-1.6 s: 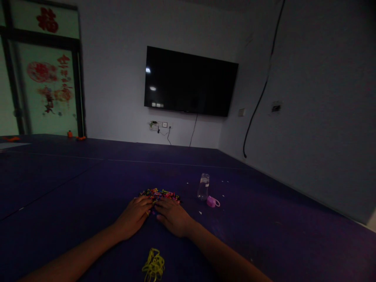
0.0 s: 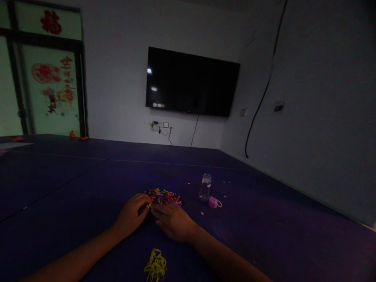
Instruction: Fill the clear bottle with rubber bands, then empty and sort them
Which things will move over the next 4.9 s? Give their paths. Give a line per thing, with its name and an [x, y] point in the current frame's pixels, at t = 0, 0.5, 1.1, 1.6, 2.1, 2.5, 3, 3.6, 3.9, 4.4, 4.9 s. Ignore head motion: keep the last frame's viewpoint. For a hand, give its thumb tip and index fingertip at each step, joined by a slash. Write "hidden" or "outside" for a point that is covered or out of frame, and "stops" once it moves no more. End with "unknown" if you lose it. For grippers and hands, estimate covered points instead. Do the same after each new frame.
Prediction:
left hand: [147, 205]/[152, 207] [150, 206]/[150, 209] [147, 207]/[153, 206] [148, 207]/[149, 209] [148, 206]/[146, 212] [146, 208]/[147, 212] [148, 205]/[145, 211] [148, 206]/[146, 212] [148, 206]/[145, 213] [148, 206]/[154, 199] [147, 206]/[153, 206]
right hand: [157, 225]/[149, 214] [183, 191]/[180, 199] [180, 194]/[177, 202] [165, 207]/[158, 203] [161, 212]/[154, 207] [159, 215]/[152, 207] [159, 216]/[153, 210] [158, 218]/[152, 209] [159, 217]/[154, 210] [158, 219]/[150, 208] [158, 221]/[149, 209]

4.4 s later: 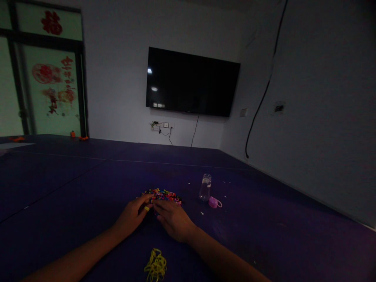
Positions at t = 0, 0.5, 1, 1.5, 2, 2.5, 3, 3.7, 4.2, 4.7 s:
small bunch of yellow rubber bands: [147, 209] [146, 208] [147, 209] [147, 210] [149, 216] [150, 215] [150, 218] [149, 216] stops
left hand: [149, 206]/[154, 199] [147, 206]/[153, 206] [147, 208]/[149, 208] [149, 205]/[145, 212] [154, 214]/[153, 216] [152, 213]/[153, 213] [151, 215]/[152, 217] [151, 213]/[147, 219] stops
right hand: [158, 219]/[150, 208] [159, 221]/[150, 209] [157, 222]/[149, 212] [148, 240]/[145, 233] [159, 213]/[154, 210] [158, 216]/[156, 218] [157, 222]/[153, 223] [157, 224]/[151, 222] stops

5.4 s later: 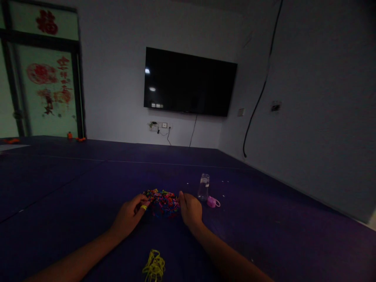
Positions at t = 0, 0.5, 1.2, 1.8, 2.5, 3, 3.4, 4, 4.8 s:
small bunch of yellow rubber bands: [144, 208] [148, 214] [150, 224] [150, 219] [150, 217] [150, 218] [149, 216] [148, 217] [149, 221]
single yellow rubber band: hidden hidden hidden hidden hidden hidden [156, 230] [155, 224] [155, 216]
left hand: [148, 204]/[150, 204] [150, 211]/[156, 208] [158, 224]/[164, 216] [155, 216]/[159, 215] [155, 215]/[160, 212] [156, 214]/[160, 213] [154, 214]/[158, 213] [151, 217]/[156, 215] [153, 217]/[157, 218]
right hand: [181, 193]/[179, 204] [175, 196]/[175, 207] [176, 194]/[175, 210] [174, 195]/[173, 205] [173, 197]/[171, 204] [173, 196]/[168, 197] [161, 210]/[154, 212] [152, 236]/[155, 233] [158, 216]/[155, 218]

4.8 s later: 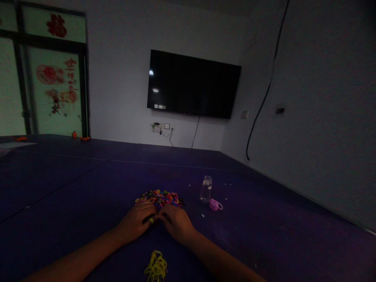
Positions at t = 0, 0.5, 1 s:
right hand: [160, 217]/[157, 219] [160, 221]/[158, 220] [158, 225]/[155, 223]

